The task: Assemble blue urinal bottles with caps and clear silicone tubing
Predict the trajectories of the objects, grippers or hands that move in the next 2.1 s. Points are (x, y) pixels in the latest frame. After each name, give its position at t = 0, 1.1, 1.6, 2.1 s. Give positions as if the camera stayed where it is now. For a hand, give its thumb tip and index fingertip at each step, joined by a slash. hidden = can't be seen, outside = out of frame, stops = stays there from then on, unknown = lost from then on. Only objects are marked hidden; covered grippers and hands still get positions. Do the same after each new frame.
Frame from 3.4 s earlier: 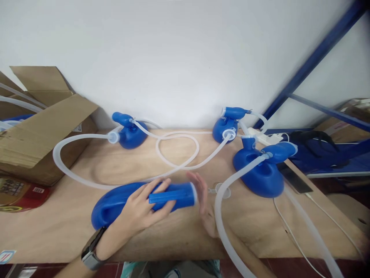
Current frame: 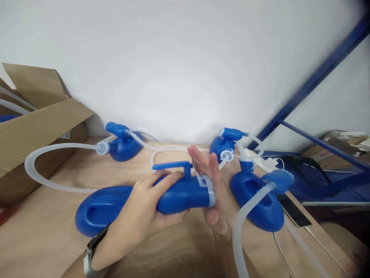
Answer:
blue urinal funnel with handle: (179, 194) (175, 178) (169, 172) (176, 182)
clear plastic cap: (210, 192) hidden hidden (198, 185)
left hand: (181, 201)/(185, 172) (173, 184)/(178, 165) (171, 178)/(172, 161) (175, 192)/(179, 168)
right hand: (195, 195)/(193, 145) (193, 166)/(190, 162) (183, 168)/(176, 155) (189, 163)/(191, 165)

